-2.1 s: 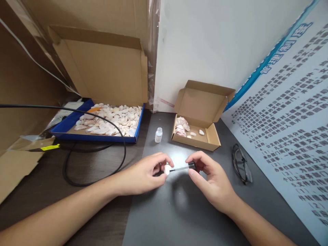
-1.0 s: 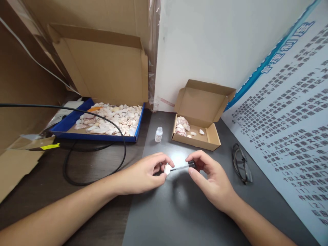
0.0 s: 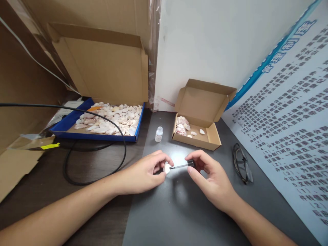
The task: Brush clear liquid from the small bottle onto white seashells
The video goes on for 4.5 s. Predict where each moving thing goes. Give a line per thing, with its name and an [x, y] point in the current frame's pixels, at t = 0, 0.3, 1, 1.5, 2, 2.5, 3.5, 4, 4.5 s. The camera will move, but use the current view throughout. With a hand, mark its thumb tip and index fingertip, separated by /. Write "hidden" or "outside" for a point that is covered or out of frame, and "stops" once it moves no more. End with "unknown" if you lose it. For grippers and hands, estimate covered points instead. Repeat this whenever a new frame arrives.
black bottle cap with applicator brush: [183, 165] [182, 165] [183, 169] [182, 170] [180, 170] [179, 168] [177, 171] [177, 171] [180, 168]
right hand: [189, 168]/[187, 164] [190, 168]/[187, 165] [189, 170]/[186, 167] [188, 169]/[184, 166] [186, 170]/[183, 167] [186, 170]/[183, 166] [184, 176]/[180, 170] [184, 174]/[180, 168] [186, 171]/[182, 166]

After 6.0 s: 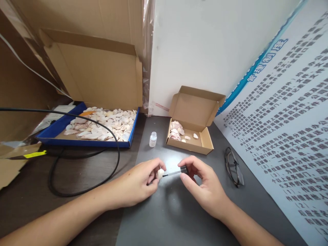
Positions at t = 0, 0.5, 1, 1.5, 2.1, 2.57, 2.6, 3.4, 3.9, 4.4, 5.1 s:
left hand: [160, 181]/[165, 175] [165, 181]/[159, 175] [163, 176]/[158, 174] [166, 171]/[160, 175] [166, 178]/[161, 177] [165, 180]/[161, 176] [165, 180]/[161, 176] [165, 180]/[163, 179] [167, 180]/[162, 181] stops
right hand: [182, 175]/[179, 171] [184, 171]/[181, 166] [184, 172]/[181, 166] [183, 172]/[181, 166] [183, 171]/[180, 167] [184, 171]/[181, 166] [184, 170]/[181, 166] [184, 169]/[182, 164] [182, 166]/[184, 169] stops

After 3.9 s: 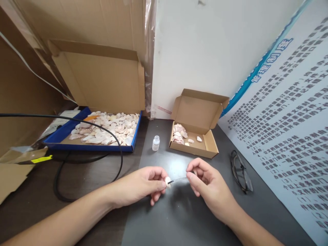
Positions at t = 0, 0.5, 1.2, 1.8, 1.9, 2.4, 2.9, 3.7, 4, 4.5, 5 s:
right hand: [186, 171]/[189, 174] [187, 172]/[190, 174] [187, 173]/[189, 175] [188, 172]/[190, 174] [188, 172]/[189, 174] [188, 174]/[189, 174] [188, 175]/[188, 174] [189, 179]/[189, 178] [188, 178]/[189, 177] [188, 180]/[188, 179] [188, 176]/[188, 176]

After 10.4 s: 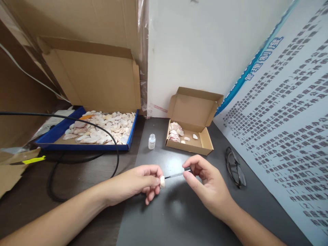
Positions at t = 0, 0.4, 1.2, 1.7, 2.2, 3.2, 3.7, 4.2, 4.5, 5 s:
small white seashell: [162, 181] [163, 181] [162, 173] [162, 174] [162, 177] stops
left hand: [166, 184]/[161, 184] [166, 182]/[161, 184] [166, 174]/[160, 178] [165, 176]/[161, 179] [166, 179]/[161, 180] stops

